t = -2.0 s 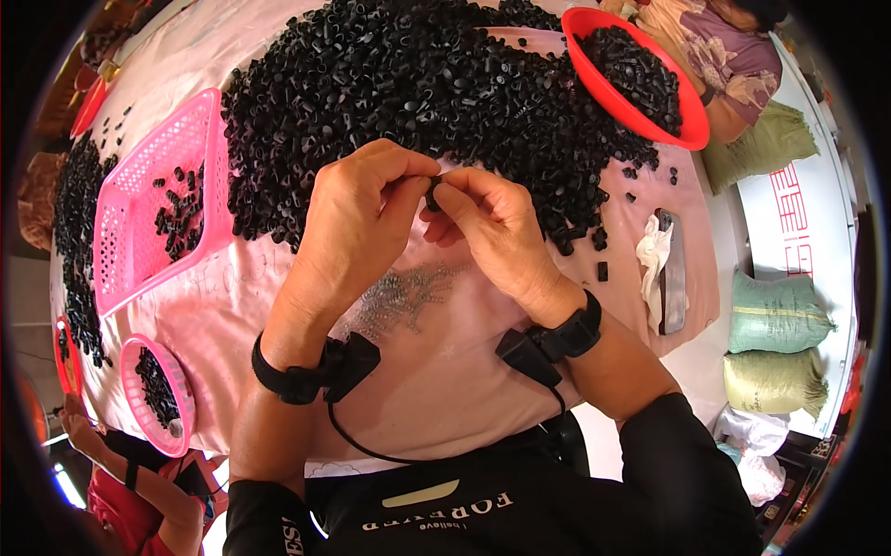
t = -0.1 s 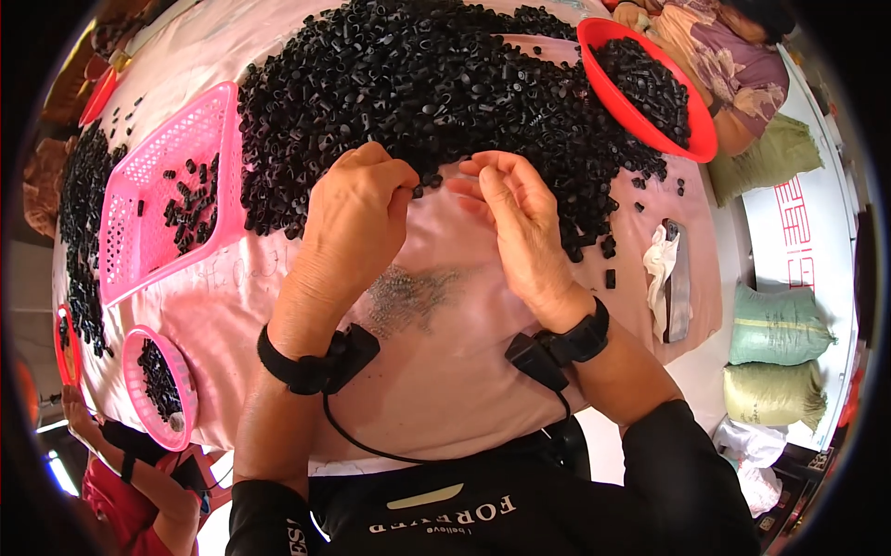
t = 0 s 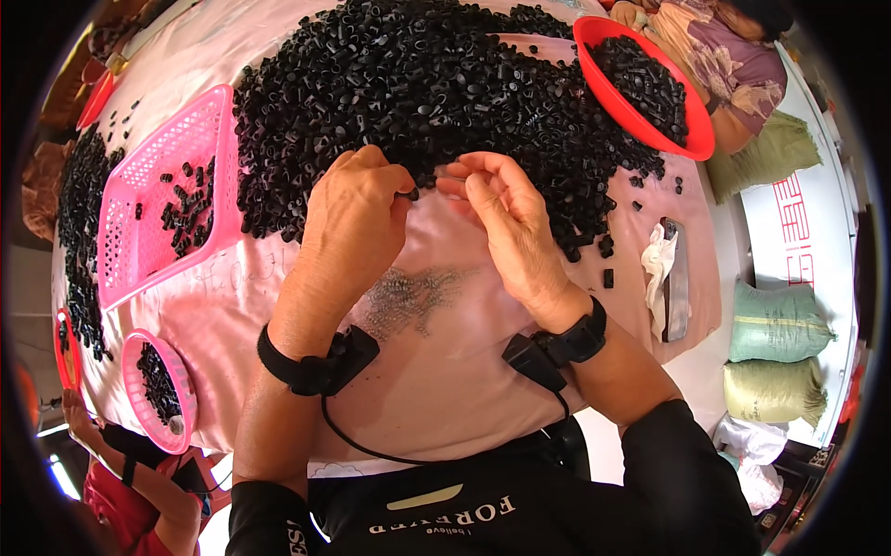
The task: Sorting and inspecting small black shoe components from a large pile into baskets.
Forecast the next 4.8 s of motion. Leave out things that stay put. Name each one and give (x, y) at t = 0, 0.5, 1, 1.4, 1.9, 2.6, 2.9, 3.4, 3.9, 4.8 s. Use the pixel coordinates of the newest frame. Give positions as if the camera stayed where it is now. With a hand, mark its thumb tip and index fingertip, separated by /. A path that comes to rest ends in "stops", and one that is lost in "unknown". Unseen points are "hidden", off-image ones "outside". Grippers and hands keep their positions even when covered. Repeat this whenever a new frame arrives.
small black plastic shell: (412, 193) (413, 199) (416, 207) (416, 247) (417, 198) (467, 182) (461, 186) (451, 192) (441, 199) (455, 186)
left hand: (395, 199)/(406, 183) (399, 204)/(413, 188) (403, 206)/(412, 194) (405, 227)/(412, 221) (404, 206)/(408, 189) (384, 196)/(390, 186) (376, 206)/(386, 197) (372, 224)/(376, 219) (425, 189)/(431, 179) (408, 178)/(415, 170)
right hand: (473, 171)/(459, 159) (479, 169)/(461, 154) (469, 183)/(452, 178) (472, 184)/(455, 179) (458, 192)/(448, 181) (472, 182)/(465, 172) (474, 177)/(461, 165) (450, 201)/(436, 189) (446, 200)/(431, 194) (455, 190)/(448, 183)

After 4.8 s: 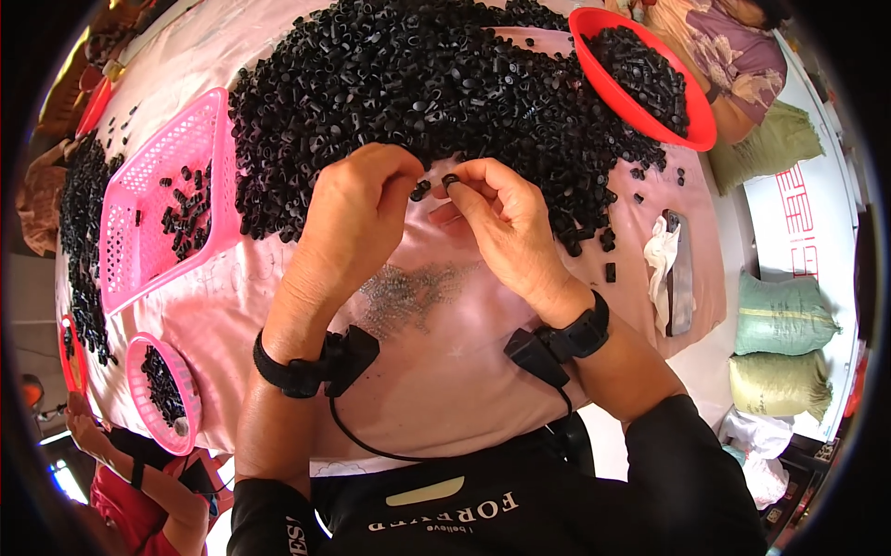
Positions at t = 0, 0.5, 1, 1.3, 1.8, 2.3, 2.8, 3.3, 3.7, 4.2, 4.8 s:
small black plastic shell: (451, 182) (455, 178) (449, 185) (447, 186) (443, 188) (445, 192) (460, 199) (460, 190) hidden hidden hidden
left hand: (404, 175)/(411, 167) (404, 203)/(416, 196) (383, 217)/(396, 198) (380, 200)/(398, 185) (404, 180)/(416, 164) (427, 180)/(434, 174) (456, 213)/(462, 160) (452, 209)/(456, 166) (356, 129)/(340, 94) (380, 172)/(393, 157) (377, 193)/(391, 173)
right hand: (452, 186)/(445, 179) (458, 184)/(444, 171) (455, 189)/(435, 184) (452, 192)/(435, 182) (448, 197)/(431, 181) (447, 192)/(434, 180) (469, 177)/(447, 181) (470, 182)/(450, 190) (483, 157)/(452, 161) (485, 160)/(466, 154) (454, 189)/(434, 169)

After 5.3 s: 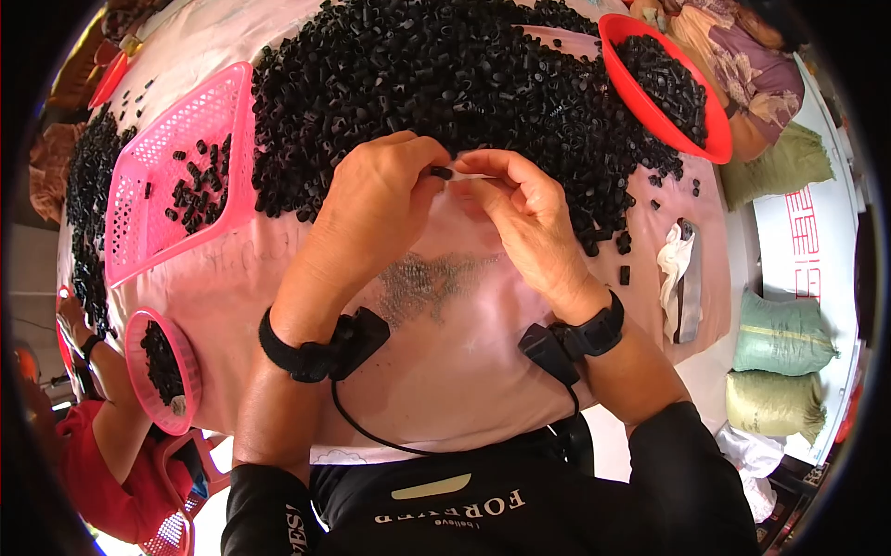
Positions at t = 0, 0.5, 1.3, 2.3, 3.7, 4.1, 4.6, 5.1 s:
small black plastic shell: (440, 172) (472, 179) (493, 161) (494, 157) (460, 184) (463, 182) stops
left hand: (424, 179)/(435, 161) (447, 183)/(457, 168) (430, 236)/(437, 231) (422, 221)/(425, 219) (450, 167)/(463, 156) (452, 169)/(460, 158) (408, 174)/(425, 160) (421, 183)/(435, 173)
right hand: (474, 180)/(464, 164) (466, 189)/(462, 177) (483, 168)/(477, 161) (493, 160)/(480, 153) (460, 195)/(452, 184) (461, 189)/(449, 185) (468, 183)/(457, 168) (467, 185)/(457, 174)

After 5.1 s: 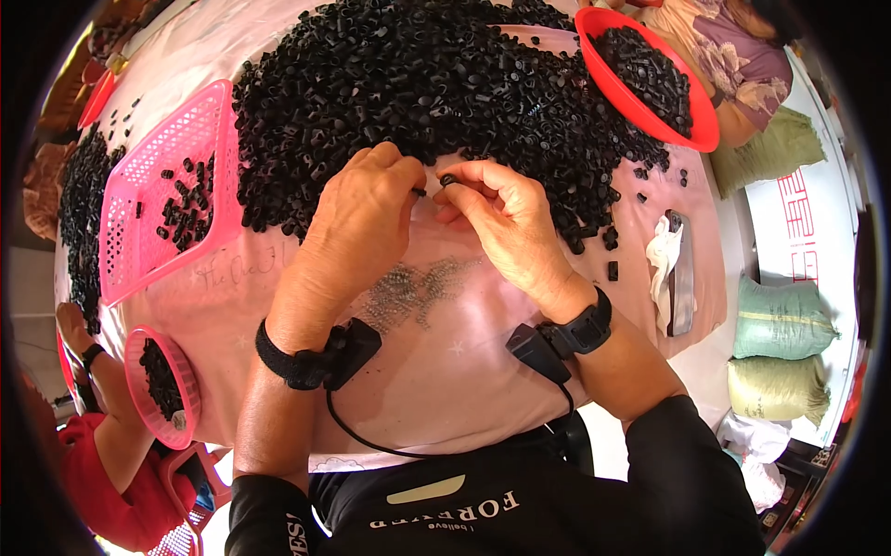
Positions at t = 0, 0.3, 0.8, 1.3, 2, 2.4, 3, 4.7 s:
small black plastic shell: (447, 181) (443, 185) (447, 184) (453, 184) (467, 186) hidden hidden hidden
left hand: (403, 190)/(416, 179) (422, 185)/(435, 171) (434, 185)/(464, 161) (451, 210)/(454, 160) (467, 208)/(475, 161) (190, 98)/(164, 84) (393, 185)/(414, 151) (377, 152)/(404, 118)
right hand: (448, 190)/(438, 179) (445, 194)/(438, 184) (454, 183)/(440, 187) (461, 174)/(443, 185) (477, 168)/(450, 185) (491, 151)/(458, 159) (471, 175)/(456, 157) (464, 186)/(455, 139)

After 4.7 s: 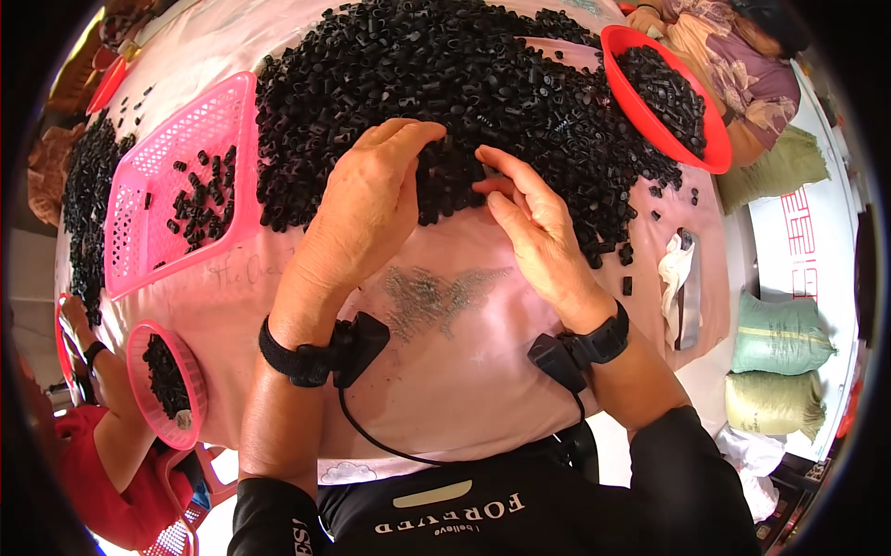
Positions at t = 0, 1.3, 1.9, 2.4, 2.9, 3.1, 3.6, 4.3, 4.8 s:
left hand: (405, 158)/(435, 126) (435, 230)/(468, 223) (406, 190)/(426, 181) (410, 169)/(430, 160) (412, 167)/(432, 160) (412, 168)/(432, 159) (423, 169)/(448, 155) (430, 203)/(455, 189) (438, 213)/(459, 205)
right hand: (489, 197)/(482, 150) (509, 184)/(497, 155) (494, 196)/(477, 161) (497, 191)/(480, 156) (502, 183)/(483, 160) (507, 183)/(490, 156) (507, 183)/(490, 152) (497, 194)/(478, 182) (495, 200)/(478, 186)

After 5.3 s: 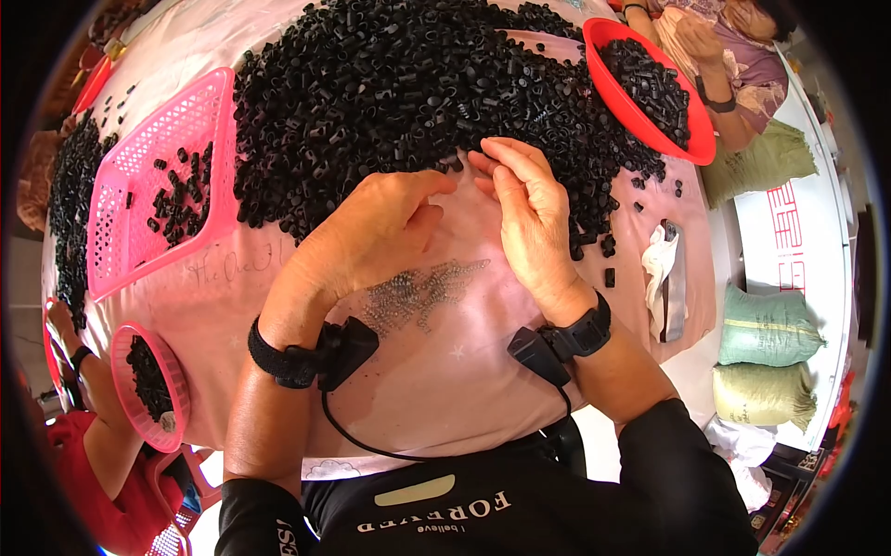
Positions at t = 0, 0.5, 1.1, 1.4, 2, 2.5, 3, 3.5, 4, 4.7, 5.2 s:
small black plastic insert: hidden hidden hidden hidden hidden hidden (474, 174) (478, 167) (463, 186) (440, 213) (449, 199)
left hand: (426, 211)/(446, 191) (423, 218)/(442, 199) (417, 219)/(437, 173) (416, 222)/(439, 184) (400, 208)/(426, 170) (408, 204)/(425, 154) (411, 206)/(428, 174) (422, 203)/(431, 152) (413, 199)/(425, 154) (394, 196)/(406, 179) (384, 198)/(391, 186)
right hand: (497, 167)/(481, 145) (485, 173)/(469, 143) (479, 182)/(471, 136) (473, 188)/(466, 141) (473, 186)/(468, 136) (469, 191)/(462, 140) (478, 178)/(469, 161) (483, 176)/(476, 156) (478, 177)/(471, 146) (447, 225)/(434, 208) (445, 215)/(440, 200)

